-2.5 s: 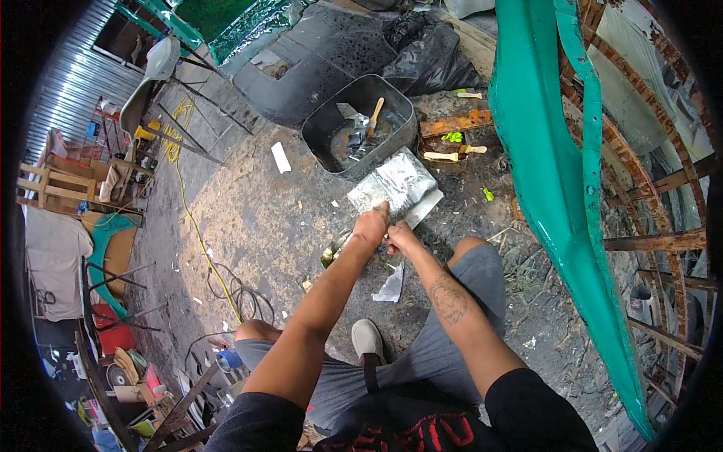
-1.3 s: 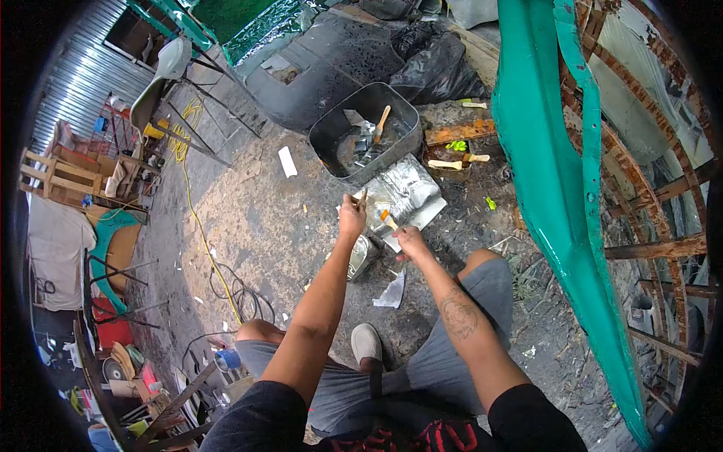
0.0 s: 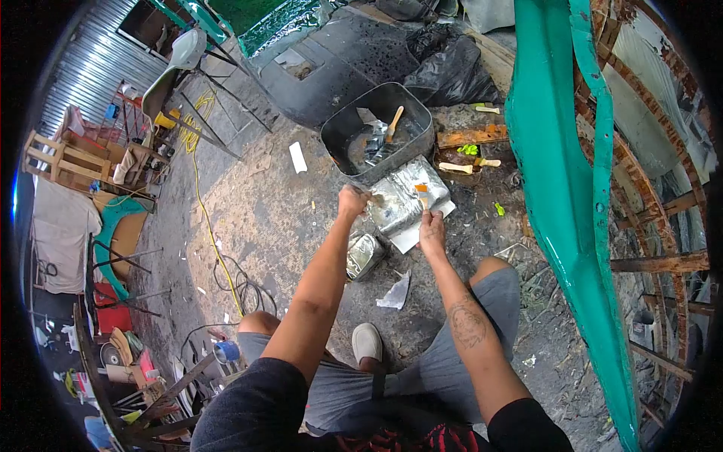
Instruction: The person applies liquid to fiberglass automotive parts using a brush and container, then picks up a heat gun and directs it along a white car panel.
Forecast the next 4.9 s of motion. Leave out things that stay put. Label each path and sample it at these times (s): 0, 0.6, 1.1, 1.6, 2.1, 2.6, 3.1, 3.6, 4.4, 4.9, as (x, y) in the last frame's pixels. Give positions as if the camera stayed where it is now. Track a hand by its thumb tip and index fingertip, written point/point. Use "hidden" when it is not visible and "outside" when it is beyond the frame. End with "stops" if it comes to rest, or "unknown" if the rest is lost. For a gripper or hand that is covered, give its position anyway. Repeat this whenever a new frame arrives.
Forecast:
pale-handled brush with orange bristles: (425, 198) (422, 199) (421, 201) (397, 212) (396, 221) (400, 216) (405, 209) (409, 203) (418, 200) (419, 203)
used wooden brush with dark bristles: (365, 198) (342, 202) (347, 208) (356, 211) (383, 216) (391, 216) (387, 214) (368, 205) (361, 201) (348, 211)
left hand: (372, 194)/(364, 200) (344, 195)/(342, 202) (341, 205)/(344, 209) (356, 213)/(354, 212) (383, 222)/(378, 220) (395, 224)/(393, 214) (395, 226)/(391, 215) (366, 205)/(366, 205) (363, 198)/(358, 203) (346, 209)/(342, 215)
right hand: (427, 211)/(427, 217) (425, 211)/(426, 218) (424, 212)/(427, 218) (404, 220)/(405, 224) (400, 226)/(402, 231) (400, 225)/(402, 228) (402, 228)/(401, 229) (420, 210)/(416, 219) (423, 211)/(426, 212) (422, 214)/(429, 216)

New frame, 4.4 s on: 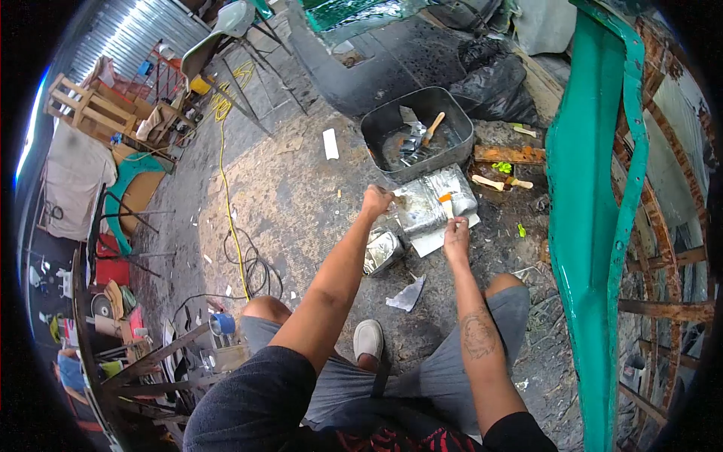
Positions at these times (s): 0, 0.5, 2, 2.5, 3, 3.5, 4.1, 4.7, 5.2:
pale-handled brush with orange bristles: (448, 207) (449, 211) (420, 220) (427, 229) (439, 193) (450, 202) (368, 214) (172, 348) (240, 422)
used wooden brush with dark bristles: (392, 198) (377, 206) (394, 202) (416, 215) (409, 254) (427, 258) (412, 272) hidden hidden
small cut-open metal can: (382, 253) (382, 253) (382, 253) (382, 253) (382, 253) (382, 253) (382, 253) (364, 258) (380, 248)
left hand: (393, 196)/(388, 199) (375, 204)/(370, 209) (391, 202)/(393, 199) (420, 222)/(417, 216) (412, 254)/(410, 251) (424, 268)/(429, 272) (369, 237)/(375, 235) (173, 366)/(178, 362) (237, 426)/(238, 426)
right hand: (452, 219)/(454, 220) (451, 222)/(457, 225) (428, 226)/(431, 229) (428, 228)/(430, 229) (446, 207)/(446, 212) (457, 213)/(455, 216) (380, 220)/(379, 226) (374, 245)/(381, 230) (392, 231)/(396, 217)

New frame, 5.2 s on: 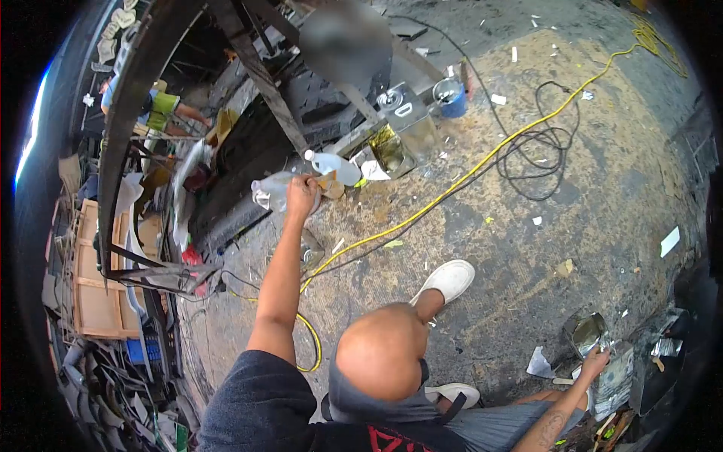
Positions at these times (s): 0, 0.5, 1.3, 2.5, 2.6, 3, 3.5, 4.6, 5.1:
small cut-open metal can: (587, 333) (589, 342) (591, 338) (578, 308) (579, 308) (575, 304) (576, 301) (577, 302) (567, 287)
left hand: (313, 180)/(312, 179) (312, 190)/(310, 188) (318, 191)/(317, 192) (323, 185)/(322, 186) (319, 180)/(317, 180) (321, 184)/(318, 185) (320, 185)/(319, 185) (325, 189)/(325, 188) (323, 198)/(317, 188)
right hand: (599, 344)/(609, 345) (614, 344)/(620, 344) (607, 354)/(608, 360) (609, 320)/(614, 324) (609, 320)/(616, 321) (602, 313)/(617, 311) (604, 309)/(620, 307) (604, 310)/(619, 307) (599, 296)/(614, 293)

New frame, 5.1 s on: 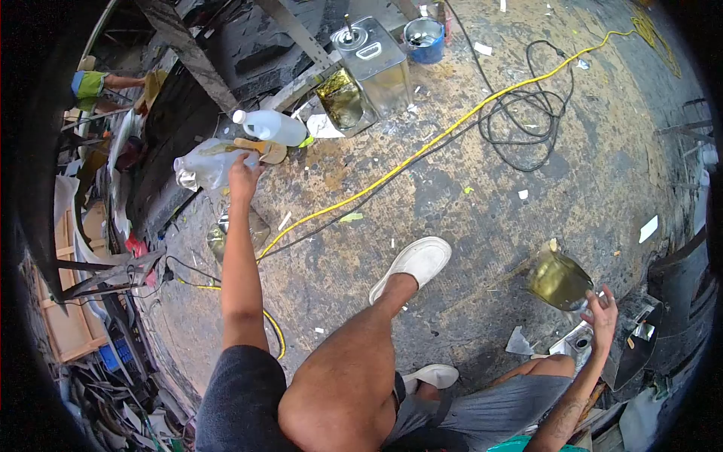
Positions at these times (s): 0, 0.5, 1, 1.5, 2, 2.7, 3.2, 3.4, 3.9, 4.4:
small cut-open metal can: (560, 281) (441, 170) (310, 195) (298, 211) stops
left hand: (261, 169)/(252, 156) (378, 226)/(381, 219) (399, 263)/(402, 254) (435, 282)/(439, 276) (443, 280)/(445, 275) (484, 286)/(475, 276) outside/(229, 434) (79, 358)/(97, 344) outside outside
right hand: (592, 294)/(603, 287) (472, 198)/(471, 199) (336, 213)/(341, 214) (394, 239)/(403, 219) (511, 408)/(521, 392) outside unknown

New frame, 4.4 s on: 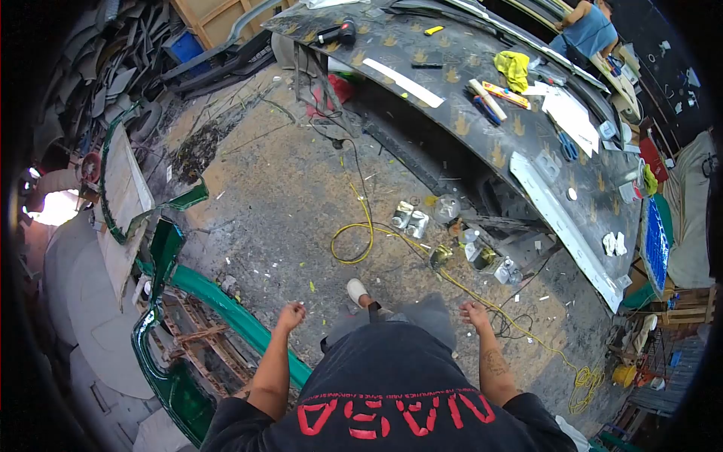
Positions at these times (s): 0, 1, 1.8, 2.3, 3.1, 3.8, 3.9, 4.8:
black corded heat gun: (339, 33) (339, 33) (344, 35) (336, 21) outside outside (263, 6) (183, 93)
left hand: (302, 310)/(304, 310) (250, 106)/(250, 105) (331, 47)/(338, 36) (318, 30)/(325, 25) outside outside (243, 29)/(269, 20) (185, 96)/(188, 113)
right hand: (466, 302)/(463, 306) (357, 182)/(356, 188) (285, 191)/(283, 198) (300, 151)/(300, 156) (288, 79)/(291, 87) (222, 111)/(225, 114) (215, 99)/(216, 102) (196, 121)/(206, 128)

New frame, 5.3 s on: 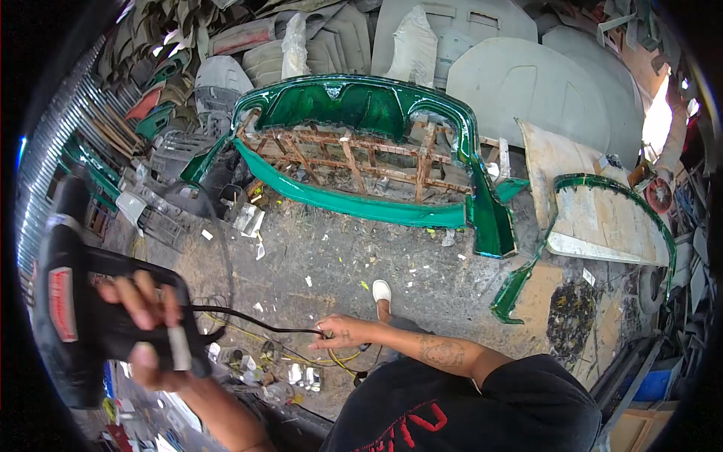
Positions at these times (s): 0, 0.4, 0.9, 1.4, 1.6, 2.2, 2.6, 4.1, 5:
black corded heat gun: (85, 311) (53, 247) (42, 208) (208, 231) (223, 229) (189, 210) (179, 199) (163, 184) (99, 244)
right hand: (315, 347)/(321, 337) (315, 298)/(326, 297) (353, 215)/(355, 232) (373, 208)/(385, 221) (374, 214)/(387, 227) (339, 206)/(344, 227) (329, 223)/(333, 244) (318, 198)/(321, 212) (206, 195)/(215, 198)

